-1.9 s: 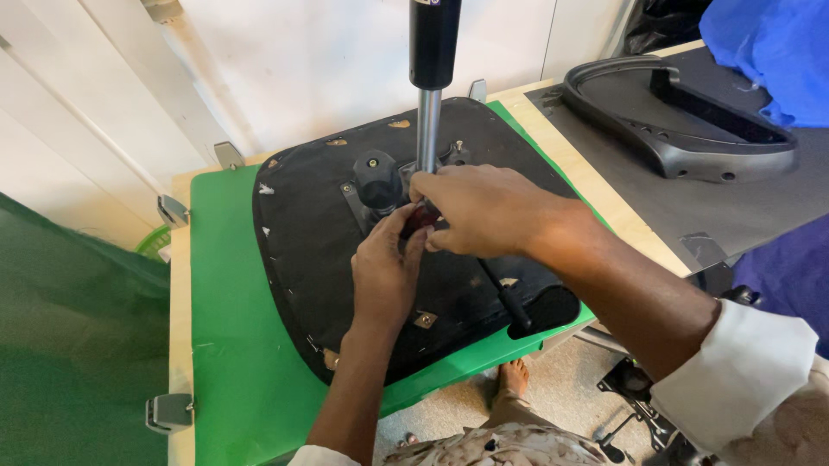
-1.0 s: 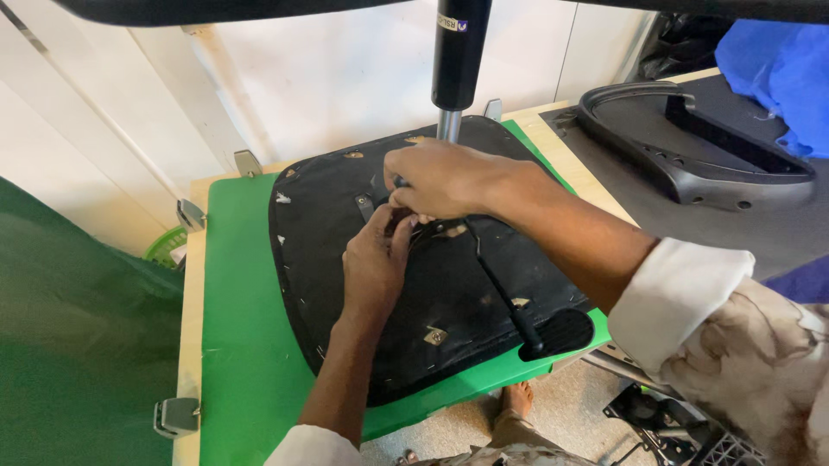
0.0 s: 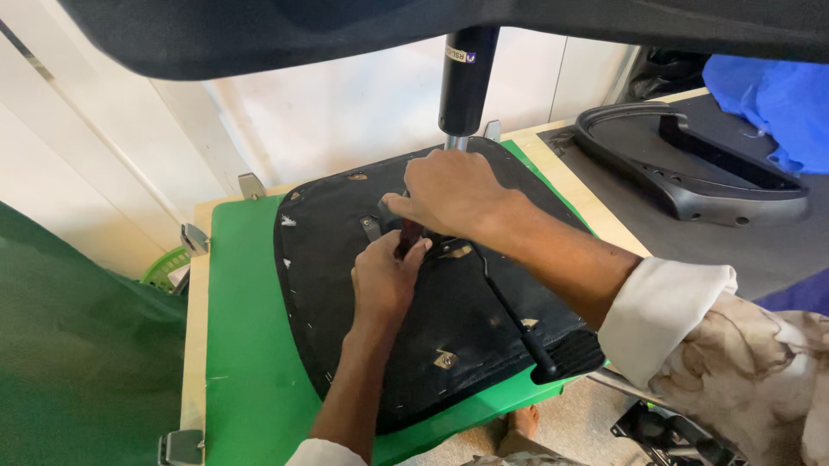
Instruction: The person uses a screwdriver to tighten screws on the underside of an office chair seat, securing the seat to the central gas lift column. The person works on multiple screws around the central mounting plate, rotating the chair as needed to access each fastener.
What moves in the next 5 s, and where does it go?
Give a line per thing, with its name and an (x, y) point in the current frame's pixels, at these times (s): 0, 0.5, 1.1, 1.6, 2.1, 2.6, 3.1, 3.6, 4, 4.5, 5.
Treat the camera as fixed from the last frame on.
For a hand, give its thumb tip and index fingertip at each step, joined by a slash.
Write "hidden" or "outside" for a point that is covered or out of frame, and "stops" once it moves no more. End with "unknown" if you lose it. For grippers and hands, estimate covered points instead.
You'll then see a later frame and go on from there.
left hand: (425, 242)/(414, 241) (424, 246)/(415, 235) (433, 248)/(416, 239) (438, 251)/(423, 240) (434, 253)/(420, 244) (424, 243)/(421, 232) (420, 242)/(420, 227) (433, 222)/(417, 209) (440, 227)/(436, 226) (446, 232)/(446, 221) (428, 227)/(426, 224)
right hand: (393, 204)/(431, 211) (396, 199)/(436, 208) (395, 195)/(444, 220) (417, 199)/(454, 212) (399, 202)/(440, 212) (397, 216)/(436, 218) (415, 221)/(403, 208) (389, 211)/(426, 226) (401, 208)/(424, 207) (399, 195)/(434, 214) (394, 224)/(406, 213)

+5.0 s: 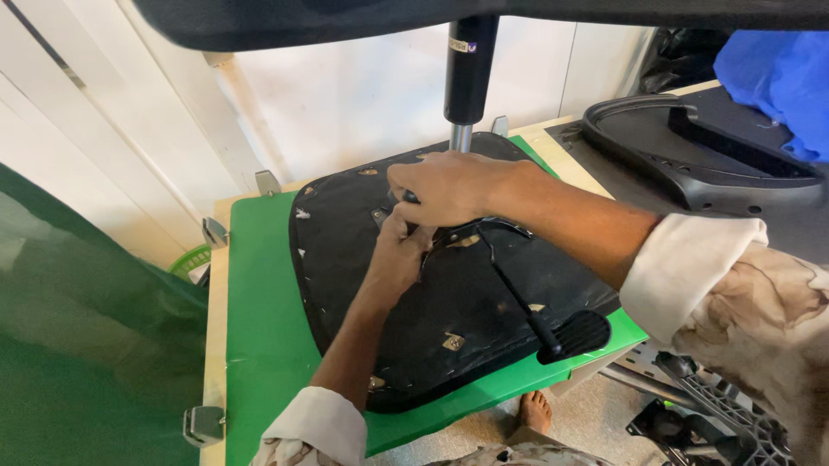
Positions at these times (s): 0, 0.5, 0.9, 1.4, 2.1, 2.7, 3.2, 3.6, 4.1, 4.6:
dark red-handled screwdriver: (412, 217) (407, 218) (429, 225) (428, 231) (423, 224) (430, 221) (424, 226) (424, 229) (433, 223) (430, 223)
left hand: (435, 217)/(433, 214) (438, 233)/(441, 236) (452, 228)/(454, 226) (450, 236)/(449, 230) (434, 238)/(438, 229) (442, 237)/(441, 221) (441, 233)/(439, 222) (442, 236)/(431, 227) (436, 238)/(423, 221) (427, 245)/(427, 231)
right hand: (401, 211)/(413, 201) (396, 226)/(416, 217) (397, 199)/(454, 224) (412, 203)/(420, 194) (400, 200)/(447, 210) (444, 225)/(428, 204) (402, 206)/(438, 191) (424, 206)/(435, 198) (416, 201)/(452, 186) (434, 229)/(432, 206)

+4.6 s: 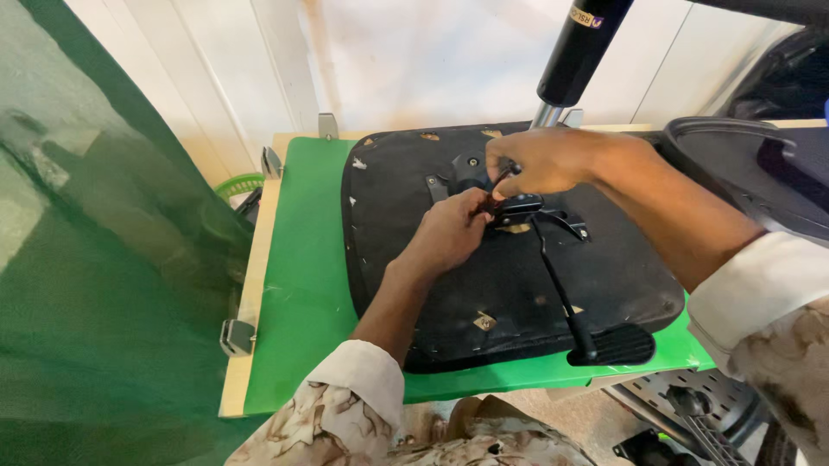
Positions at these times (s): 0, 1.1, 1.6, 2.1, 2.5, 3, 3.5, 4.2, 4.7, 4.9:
dark red-handled screwdriver: (496, 192) (484, 185) (488, 206) (485, 198) (490, 179) (489, 205) (486, 211) (489, 196) (477, 175) (470, 180)
left hand: (489, 212)/(490, 199) (488, 211)/(476, 200) (500, 211)/(488, 199) (493, 202)/(480, 194) (491, 209)/(482, 200) (496, 212)/(486, 210) (495, 213)/(482, 208) (500, 218)/(486, 198) (467, 173)/(468, 135) (490, 170)/(508, 144)
right hand: (500, 198)/(501, 176) (464, 138)/(464, 149) (473, 142)/(483, 177) (463, 128)/(466, 163) (487, 113)/(480, 123) (466, 141)/(472, 168) (460, 156)/(473, 183) (462, 135)/(461, 157) (451, 178)/(459, 166) (442, 199)/(435, 174)

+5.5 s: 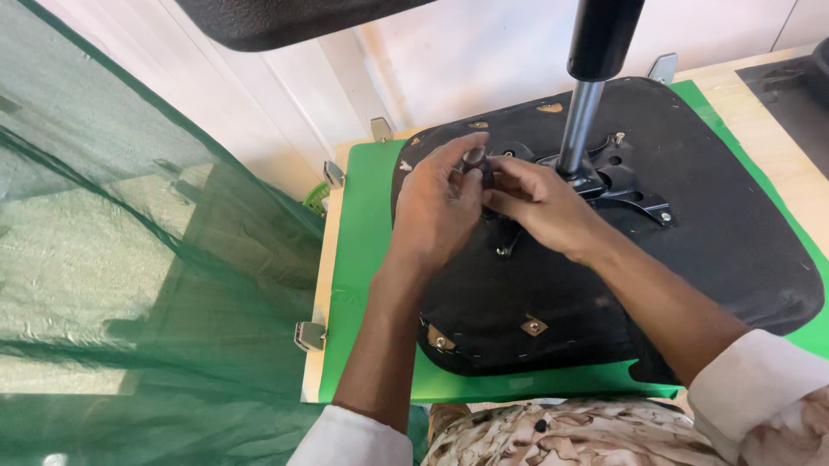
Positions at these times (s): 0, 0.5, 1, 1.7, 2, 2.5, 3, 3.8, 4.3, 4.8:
dark red-handled screwdriver: (481, 181) (499, 183) (494, 179) (495, 183) (496, 188) (497, 188) (493, 188) (497, 188) (501, 183) (497, 180)
left hand: (479, 172)/(480, 136) (520, 167)/(491, 156) (504, 165)/(493, 138) (518, 171)/(483, 160) (505, 178)/(504, 142) (506, 179)/(504, 149) (501, 181)/(500, 141) (514, 188)/(500, 167) (512, 181)/(503, 152) (505, 177)/(493, 142)
right hand: (483, 197)/(469, 173) (506, 200)/(495, 161) (497, 208)/(497, 175) (495, 210)/(484, 186) (502, 209)/(482, 183) (499, 208)/(484, 194) (498, 207)/(491, 201) (492, 222)/(487, 204) (500, 214)/(493, 201) (498, 203)/(490, 188)

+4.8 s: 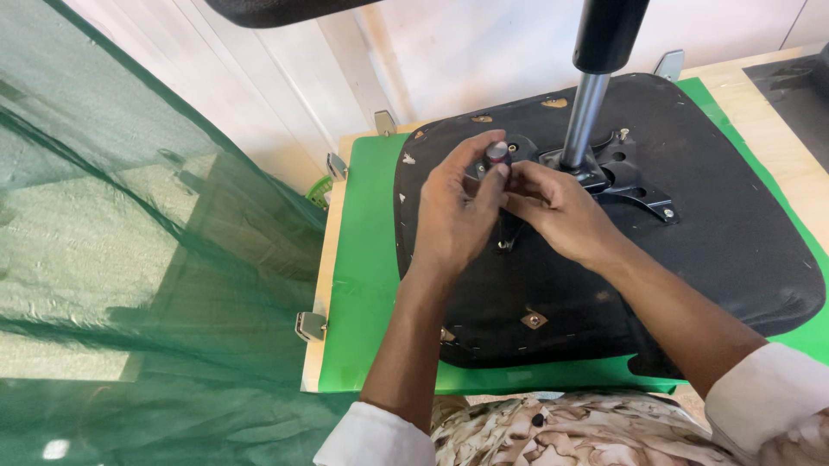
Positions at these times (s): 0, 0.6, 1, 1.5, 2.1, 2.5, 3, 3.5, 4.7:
dark red-handled screwdriver: (499, 175) (492, 177) (487, 181) (479, 187) (496, 181) (494, 187) (514, 189) (501, 193) (482, 216)
left hand: (507, 172)/(496, 136) (501, 170)/(491, 144) (503, 179)/(492, 141) (504, 183)/(469, 160) (523, 172)/(485, 174) (511, 177)/(524, 159) (517, 171)/(527, 151) (529, 176)/(499, 175) (491, 222)/(496, 185)
right hand: (499, 199)/(491, 183) (494, 201)/(487, 186) (492, 205)/(493, 187) (492, 210)/(489, 186) (502, 216)/(503, 190) (498, 229)/(485, 205) (509, 223)/(497, 203) (506, 234)/(498, 210) (489, 237)/(485, 204)

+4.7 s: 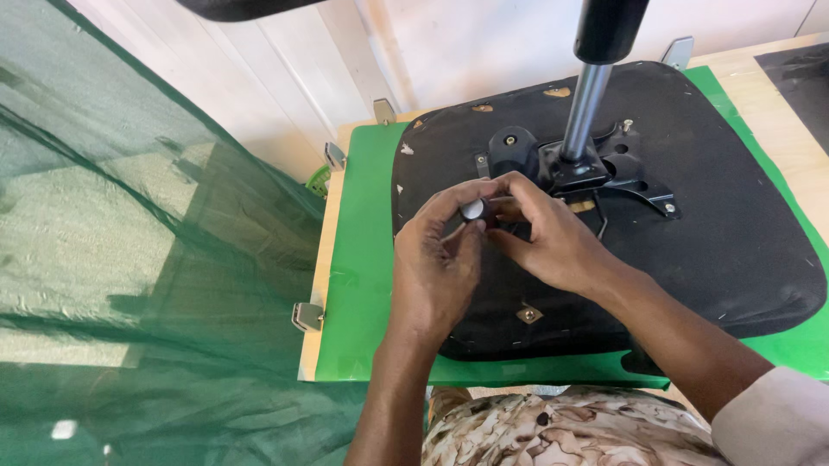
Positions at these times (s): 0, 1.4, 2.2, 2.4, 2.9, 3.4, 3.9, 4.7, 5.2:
dark red-handled screwdriver: (477, 215) (475, 223) (481, 201) (500, 194) (506, 198) (532, 202) (552, 207) (545, 187) (536, 192)
left hand: (484, 222)/(490, 184) (480, 218)/(451, 203) (480, 211)/(468, 185) (476, 198)/(476, 171) (481, 236)/(487, 196) (521, 214)/(524, 204) (526, 217)/(528, 195) (509, 225)/(510, 210) (505, 230)/(514, 213)
right hand: (484, 236)/(481, 201) (480, 239)/(476, 217) (479, 223)/(476, 189) (487, 217)/(484, 191) (494, 198)/(493, 187) (517, 206)/(524, 180) (536, 219)/(563, 205) (542, 207)/(552, 171) (533, 210)/(543, 169)

